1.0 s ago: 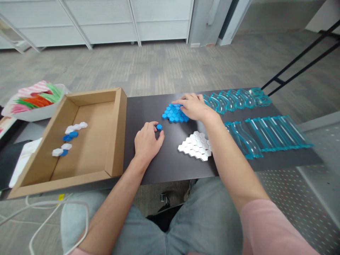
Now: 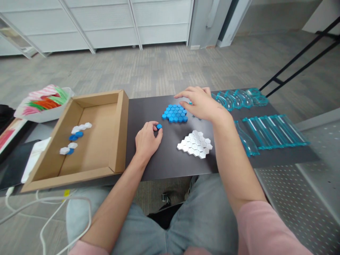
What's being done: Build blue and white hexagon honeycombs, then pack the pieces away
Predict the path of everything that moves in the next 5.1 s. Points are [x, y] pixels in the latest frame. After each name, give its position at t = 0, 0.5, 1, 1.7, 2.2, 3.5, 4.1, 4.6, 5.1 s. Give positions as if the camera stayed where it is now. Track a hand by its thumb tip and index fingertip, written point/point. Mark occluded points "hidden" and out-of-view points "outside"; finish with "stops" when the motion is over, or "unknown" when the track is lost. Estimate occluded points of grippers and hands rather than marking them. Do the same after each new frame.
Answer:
right hand: [183, 101]/[175, 99] [188, 106]/[182, 103] [188, 106]/[183, 103] [185, 107]/[178, 104] [186, 108]/[179, 105] [174, 112]/[168, 106] [182, 109]/[175, 103] [184, 110]/[177, 106] [187, 109]/[181, 109]

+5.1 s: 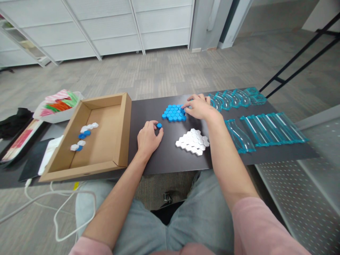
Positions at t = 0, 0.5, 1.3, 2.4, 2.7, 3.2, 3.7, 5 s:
blue hexagon piece: [159, 125] [159, 125] [159, 125] [159, 126] [159, 125] [163, 121] [164, 121] [166, 121]
left hand: [160, 129]/[158, 124] [160, 129]/[158, 125] [160, 129]/[158, 124] [159, 128]/[157, 124] [159, 128]/[158, 124] [162, 125]/[159, 120] [162, 125]/[160, 120] [163, 123]/[166, 120]

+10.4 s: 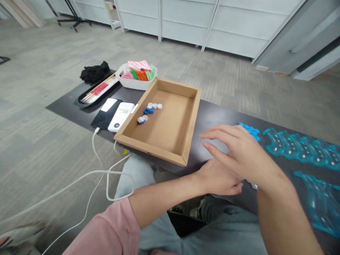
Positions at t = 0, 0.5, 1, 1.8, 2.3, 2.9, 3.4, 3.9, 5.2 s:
white hexagon piece: [140, 120] [141, 119] [172, 100] [253, 210] [273, 214] [266, 204] [268, 203] stops
right hand: [206, 144]/[199, 141] [142, 121]/[143, 120] [163, 105]/[167, 100] [251, 213]/[246, 202] [266, 212]/[269, 212] [266, 207]/[265, 203] [266, 206]/[269, 206] [264, 205]/[271, 206] [265, 204]/[271, 208]

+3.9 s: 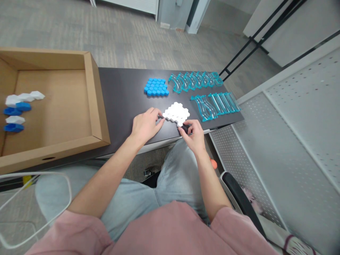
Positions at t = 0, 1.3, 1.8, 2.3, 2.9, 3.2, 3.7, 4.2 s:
blue hexagon piece: [14, 127] [14, 127] [14, 127] [14, 127] [102, 94] [143, 106] [144, 99] [144, 96]
left hand: [163, 120]/[160, 117] [165, 118]/[159, 116] [159, 129]/[159, 126] [153, 133]/[152, 132] [157, 132]/[157, 131] [161, 131]/[161, 130] [157, 143]/[155, 146] [157, 145]/[155, 148]
right hand: [180, 128]/[183, 125] [180, 126]/[183, 126] [166, 124]/[171, 122] [26, 131]/[13, 127] [99, 100]/[100, 95] [144, 107]/[142, 105] [145, 112]/[144, 101] [139, 110]/[141, 97]

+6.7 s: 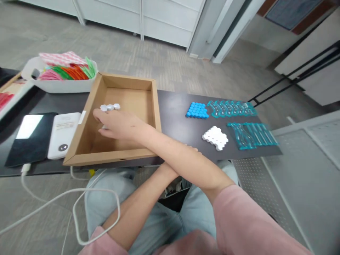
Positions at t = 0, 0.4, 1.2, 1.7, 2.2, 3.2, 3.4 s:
white hexagon piece: [104, 127] [215, 145] [212, 149] [214, 148] stops
right hand: [101, 126]/[101, 124] [211, 147]/[209, 142] [214, 153]/[212, 148] [214, 150]/[214, 146] stops

